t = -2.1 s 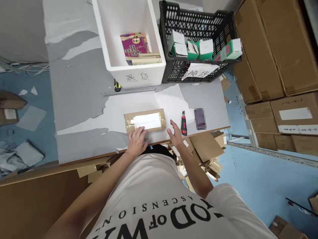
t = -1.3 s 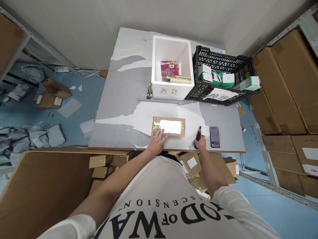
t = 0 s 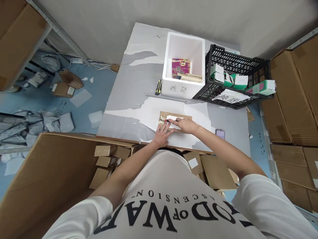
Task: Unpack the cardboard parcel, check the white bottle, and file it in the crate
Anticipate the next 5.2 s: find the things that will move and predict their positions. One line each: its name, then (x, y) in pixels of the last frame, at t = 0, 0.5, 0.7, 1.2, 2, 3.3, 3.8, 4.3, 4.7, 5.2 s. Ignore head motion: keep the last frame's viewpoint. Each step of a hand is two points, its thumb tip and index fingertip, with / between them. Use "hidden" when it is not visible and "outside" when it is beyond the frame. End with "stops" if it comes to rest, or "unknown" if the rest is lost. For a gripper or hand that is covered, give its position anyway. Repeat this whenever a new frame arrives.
red and black utility knife: (171, 121) (174, 121) (180, 123) (202, 127) (201, 135) (201, 136) (199, 146) (206, 137) (199, 134) (201, 139)
right hand: (177, 127)/(169, 120) (182, 124)/(171, 120) (186, 126)/(176, 121) (214, 131)/(198, 126) (201, 138)/(201, 132) (201, 140)/(199, 133) (198, 150)/(195, 142) (203, 143)/(205, 135) (195, 142)/(197, 133) (191, 136)/(192, 130)

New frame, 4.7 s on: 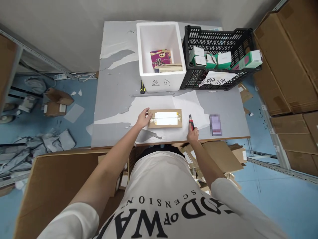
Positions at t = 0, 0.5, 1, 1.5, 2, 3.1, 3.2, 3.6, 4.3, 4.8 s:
brown cardboard parcel with white label: (165, 119) (165, 119) (164, 114) (162, 115) (161, 115) (161, 114) (161, 115) (160, 117) stops
red and black utility knife: (191, 124) (190, 130) (190, 130) (190, 130) (190, 130) (190, 130) (190, 130) (190, 130) (191, 125) (185, 123)
left hand: (152, 114)/(150, 108) (151, 112)/(152, 110) (150, 123)/(149, 120) (154, 130)/(152, 127) (151, 110)/(149, 104) (145, 118)/(143, 117) (147, 122)/(144, 122) (147, 125)/(144, 125) (153, 123)/(155, 115) (166, 131)/(162, 110)
right hand: (190, 133)/(191, 124) (181, 128)/(183, 122) (177, 103)/(178, 99) (170, 102)/(171, 98) (176, 125)/(176, 123) (178, 108)/(176, 109) (177, 106)/(175, 108) (176, 110)/(175, 108) (190, 131)/(194, 126) (186, 125)/(187, 119)

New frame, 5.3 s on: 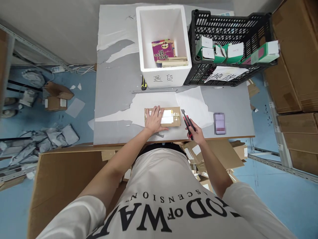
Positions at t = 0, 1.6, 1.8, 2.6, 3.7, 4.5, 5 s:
red and black utility knife: (188, 123) (203, 133) (200, 121) (193, 120) (191, 129) stops
left hand: (169, 128)/(164, 109) (169, 128)/(163, 108) (167, 129)/(164, 112) (154, 134)/(155, 124) (155, 139)/(158, 126) (155, 139)/(158, 127) (150, 131)/(150, 115)
right hand: (189, 127)/(190, 119) (203, 135)/(203, 127) (201, 127)/(204, 120) (191, 123)/(196, 114) (165, 119)/(163, 109) (168, 101)/(169, 100) (163, 127)/(161, 118)

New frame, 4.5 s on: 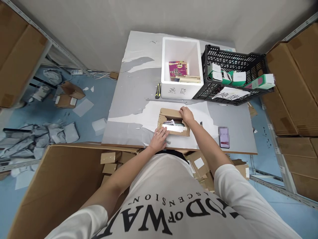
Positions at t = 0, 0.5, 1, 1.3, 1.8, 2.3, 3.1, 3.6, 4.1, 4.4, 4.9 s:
bunch of small purple and white packets: (170, 123) (170, 123) (170, 123) (170, 123) (170, 123) (170, 123) (171, 126) (169, 120) (137, 128) (141, 129) (141, 131)
green and white product box: hidden hidden (181, 127) (181, 127) (181, 127) (181, 127) (181, 127) (181, 127) (181, 127) (171, 128) (176, 126)
left hand: (165, 142)/(169, 132) (162, 135)/(163, 119) (159, 131)/(162, 117) (158, 129)/(164, 117) (168, 129)/(167, 128) (167, 136)/(158, 118) (168, 131)/(168, 121) (169, 124)/(169, 112) (139, 128)/(134, 123) (142, 132)/(134, 124) (162, 142)/(163, 133)
right hand: (180, 110)/(180, 109) (174, 132)/(173, 124) (174, 141)/(170, 133) (176, 137)/(173, 131) (180, 132)/(182, 132) (178, 133)/(192, 125) (170, 129)/(171, 123) (170, 121)/(170, 120) (167, 126)/(165, 121) (177, 129)/(176, 125) (164, 130)/(160, 127)

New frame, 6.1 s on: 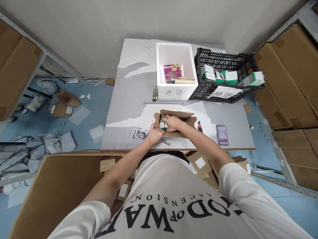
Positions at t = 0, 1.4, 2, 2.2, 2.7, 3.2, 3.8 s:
brown cardboard parcel with white label: (176, 124) (175, 108) stops
green and white product box: (168, 125) (185, 130) (178, 135) (181, 134) (182, 133) (180, 135) (177, 135)
left hand: (161, 132)/(162, 134) (166, 130)/(170, 119) (174, 141)/(173, 126) (175, 142)/(176, 128) (172, 137)/(175, 137) (180, 137)/(175, 126) (179, 141)/(173, 125)
right hand: (167, 130)/(163, 121) (185, 138)/(183, 126) (180, 141)/(176, 130) (182, 139)/(179, 134) (184, 140)/(182, 139) (182, 133)/(180, 129) (176, 135)/(178, 130)

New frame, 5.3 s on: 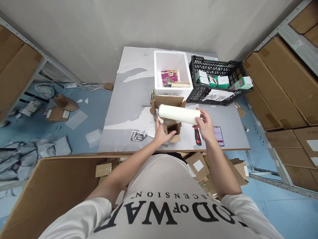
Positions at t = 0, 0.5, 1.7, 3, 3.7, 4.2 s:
white bottle: (179, 114) (174, 118) (182, 122) (193, 124) (191, 122) (189, 124)
left hand: (175, 132)/(164, 116) (175, 129)/(173, 116) (171, 131)/(184, 135) (180, 136)/(187, 134) (187, 142)/(180, 132) (190, 146)/(178, 133)
right hand: (196, 118)/(196, 109) (182, 132)/(173, 130) (193, 106)/(188, 101) (204, 106)/(194, 102) (211, 103)/(197, 99) (191, 110)/(195, 107)

